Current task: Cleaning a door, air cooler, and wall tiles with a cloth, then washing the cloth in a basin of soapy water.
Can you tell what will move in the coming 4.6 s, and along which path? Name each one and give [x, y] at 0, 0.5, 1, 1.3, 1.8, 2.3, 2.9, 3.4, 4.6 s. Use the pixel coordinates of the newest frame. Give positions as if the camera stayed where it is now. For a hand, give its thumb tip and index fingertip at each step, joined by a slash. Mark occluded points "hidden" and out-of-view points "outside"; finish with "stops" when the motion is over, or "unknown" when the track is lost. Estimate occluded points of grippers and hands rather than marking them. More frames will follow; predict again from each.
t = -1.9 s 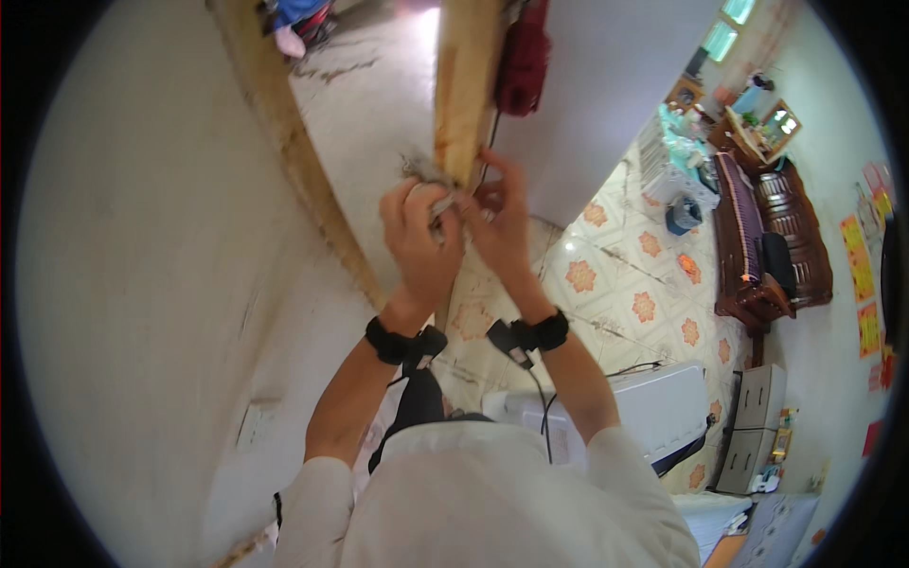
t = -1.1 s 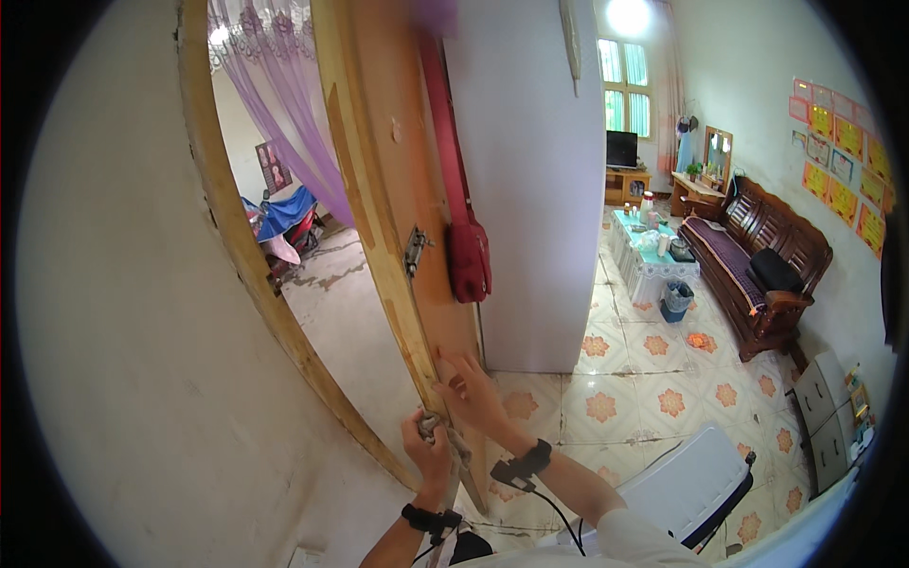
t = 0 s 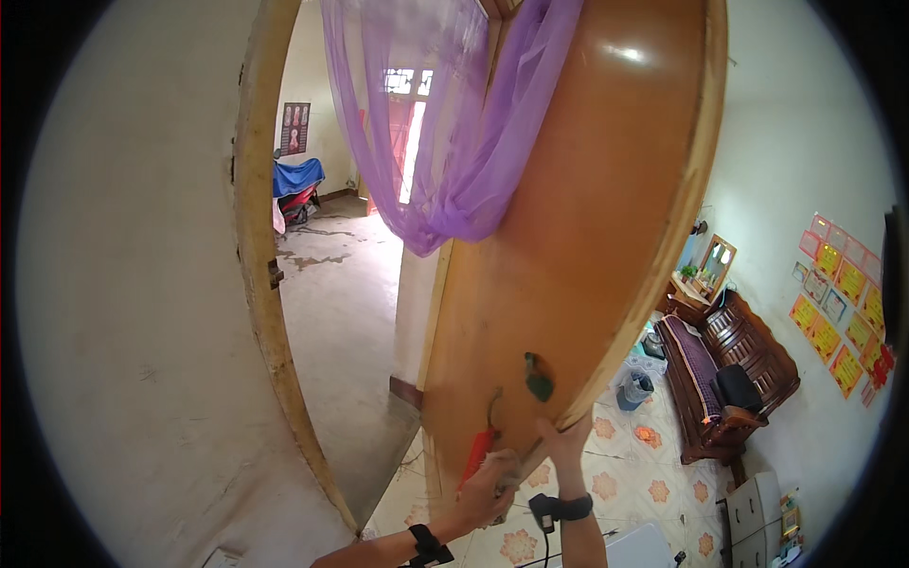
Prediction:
grey cleaning cloth: [504, 486] [507, 522] [441, 519] [398, 501] [433, 472] [555, 407] [593, 382] [613, 386] [683, 312]
orange-brown wooden door: [568, 270] [592, 297] [575, 366] [566, 359] [576, 332] [598, 310] [598, 310] [598, 310] [654, 275]
left hand: [514, 484]/[513, 462] [518, 515]/[521, 505] [453, 502]/[452, 494] [411, 482]/[408, 475] [443, 456]/[440, 454] [561, 385]/[561, 381] [597, 349]/[592, 346] [582, 392]/[584, 397] [686, 325]/[698, 324]
right hand: [541, 414]/[568, 384] [641, 397]/[655, 386] [674, 377]/[678, 373] [682, 373]/[684, 371] [689, 365]/[688, 364] [660, 397]/[666, 394] [623, 413]/[623, 407] [654, 365]/[649, 358] [709, 352]/[708, 347]

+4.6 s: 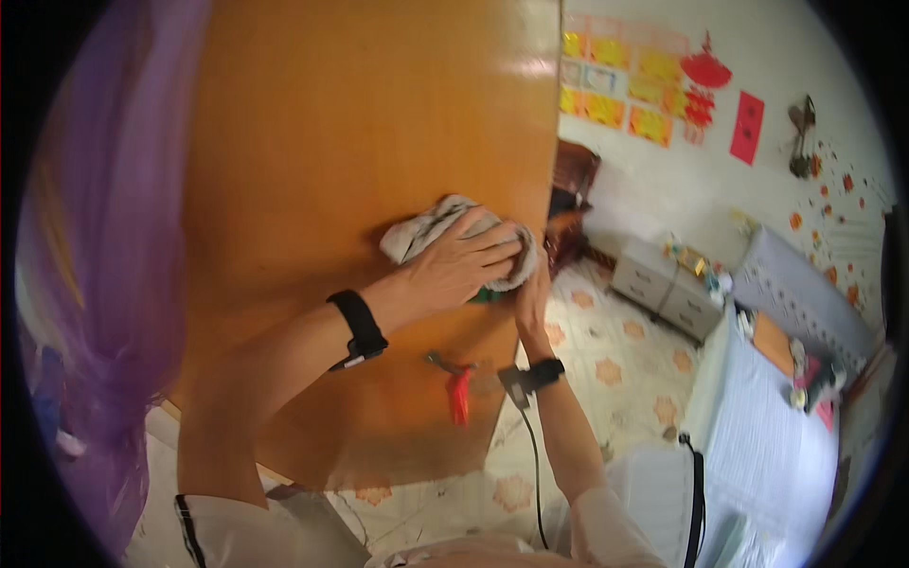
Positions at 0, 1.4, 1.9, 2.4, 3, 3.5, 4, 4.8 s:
grey cleaning cloth: [454, 239] hidden [383, 346] [295, 348] outside outside outside outside
orange-brown wooden door: [362, 213] [332, 261] [336, 283] [336, 301] hidden hidden hidden hidden
left hand: [474, 254]/[493, 238] [158, 315]/[152, 301] [393, 372]/[399, 358] [312, 364]/[311, 354] outside outside outside outside
right hand: [528, 248]/[515, 236] [544, 237]/[545, 225] [542, 227]/[539, 216] [541, 217]/[531, 211] [191, 545]/[140, 485] [63, 410]/[52, 332] unknown

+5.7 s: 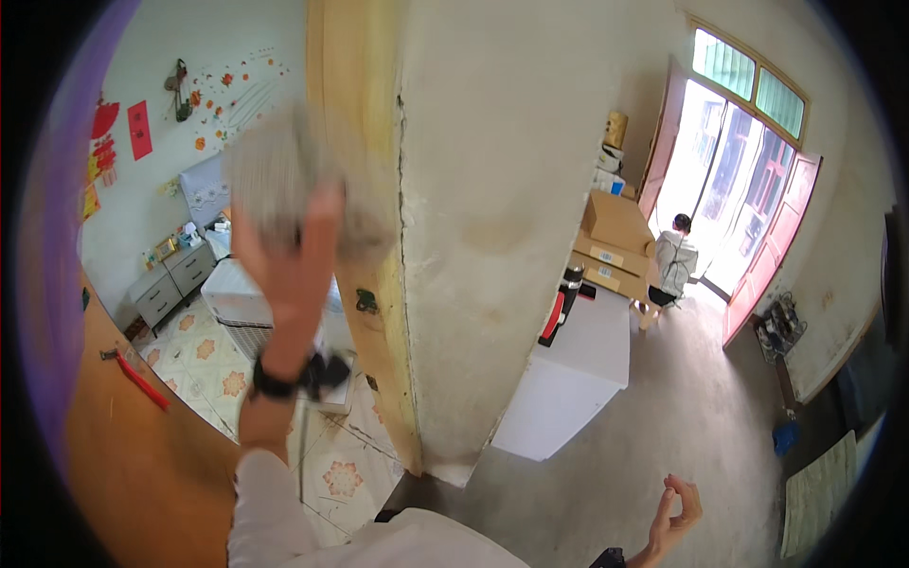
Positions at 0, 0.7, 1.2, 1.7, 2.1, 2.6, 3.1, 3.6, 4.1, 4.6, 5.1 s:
grey cleaning cloth: [301, 192] hidden hidden hidden hidden hidden [618, 372] [686, 329] [670, 337] [685, 309] [690, 301]
right hand: [670, 483]/[670, 480] [657, 470]/[659, 464] [686, 475]/[686, 470] [711, 389]/[710, 388] [716, 360]/[714, 360] [758, 343]/[757, 343] [779, 324]/[778, 326] [801, 331]/[802, 330] [790, 277]/[792, 276] [786, 248]/[792, 248] [782, 245]/[791, 247]

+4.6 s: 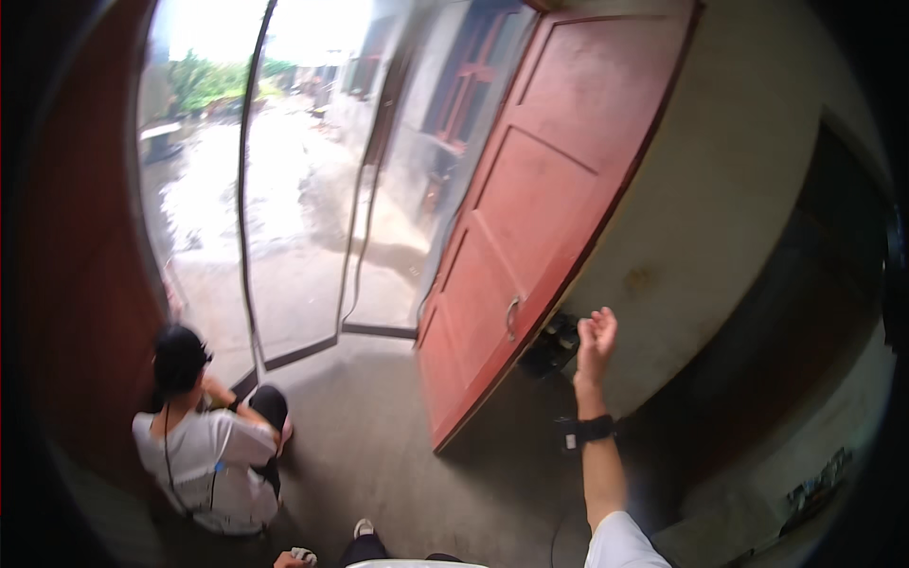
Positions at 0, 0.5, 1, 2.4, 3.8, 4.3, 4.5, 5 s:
grey cleaning cloth: [303, 557] [312, 501] [324, 449] [319, 346] [265, 238] [255, 261] [269, 286] [330, 304]
clear plastic curtain panel with grey edging: [301, 192] [301, 192] [301, 192] [301, 192] [274, 207] [266, 210] [266, 231] [281, 280]
clear plastic curtain panel with grey edging: [412, 192] [412, 192] [412, 192] [412, 192] [428, 218] [433, 229] [421, 234] hidden
left hand: [309, 558]/[309, 555] [340, 479]/[338, 478] [331, 451]/[324, 449] [324, 349]/[322, 351] [268, 236]/[258, 234] [259, 263]/[251, 260] [270, 283]/[262, 289] [316, 306]/[318, 320]
right hand: [582, 318]/[600, 305] [546, 267]/[585, 272] [594, 286]/[624, 287] [401, 206]/[399, 202] [399, 175]/[399, 171] [428, 167]/[429, 163] [423, 160]/[427, 156] [353, 140]/[355, 137]

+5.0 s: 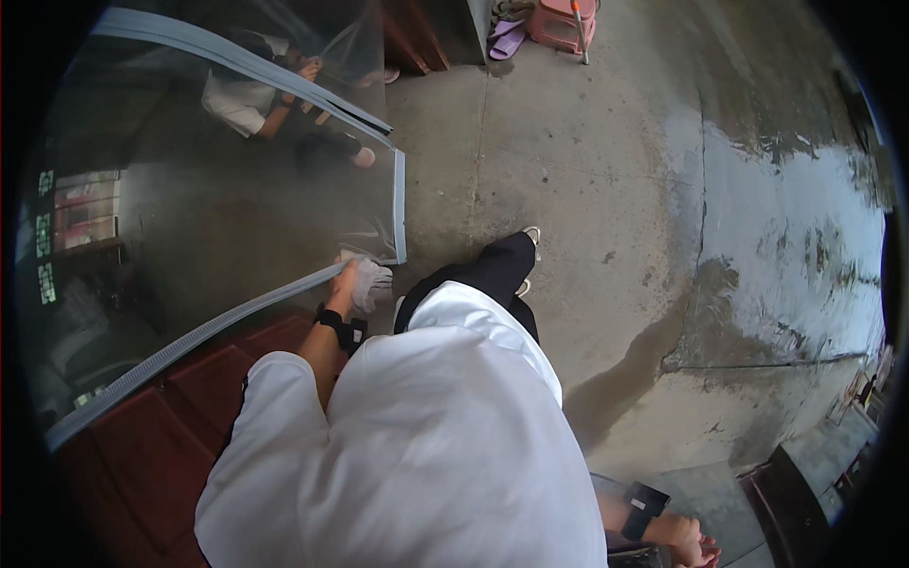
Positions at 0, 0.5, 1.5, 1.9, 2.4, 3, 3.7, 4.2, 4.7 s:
grey cleaning cloth: [369, 281] [426, 299] [469, 249] [591, 158] [700, 307] [727, 378] [740, 429] [750, 418] [759, 409]
clear plastic curtain panel with grey edging: [241, 199] [262, 281] [344, 160] hidden hidden hidden hidden hidden hidden
left hand: [353, 254]/[347, 250] [407, 277]/[406, 273] [476, 237]/[474, 232] [598, 161]/[594, 154] [717, 309]/[715, 307] [744, 321]/[735, 320] [745, 431]/[743, 430] [758, 423]/[755, 416] [766, 410]/[763, 408]
right hand: [719, 535]/[723, 541] [845, 344]/[850, 335] [791, 440]/[796, 437] [663, 544]/[667, 545] outside outside outside outside outside

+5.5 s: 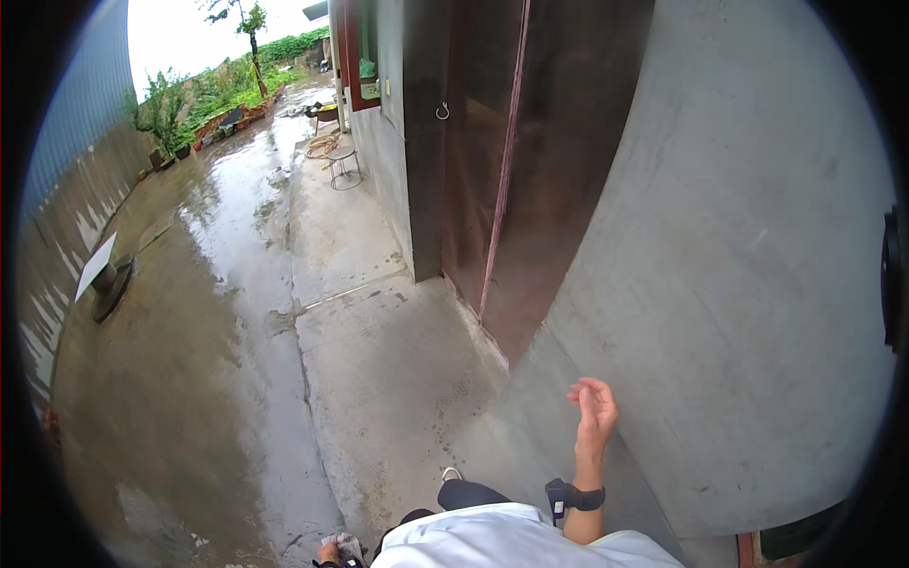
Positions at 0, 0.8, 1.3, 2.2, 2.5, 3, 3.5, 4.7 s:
grey cleaning cloth: [347, 548] [339, 350] [356, 313] [433, 520] [449, 547] [504, 508] outside hidden
left hand: [334, 531]/[339, 532] [335, 330]/[341, 337] [356, 301]/[353, 311] [434, 542]/[447, 535] outside/[456, 560] [522, 530]/[516, 517] outside unknown
right hand: [586, 383]/[583, 376] [531, 219]/[530, 218] [481, 179]/[478, 179] [262, 284]/[257, 284] [178, 395]/[178, 400] outside unknown

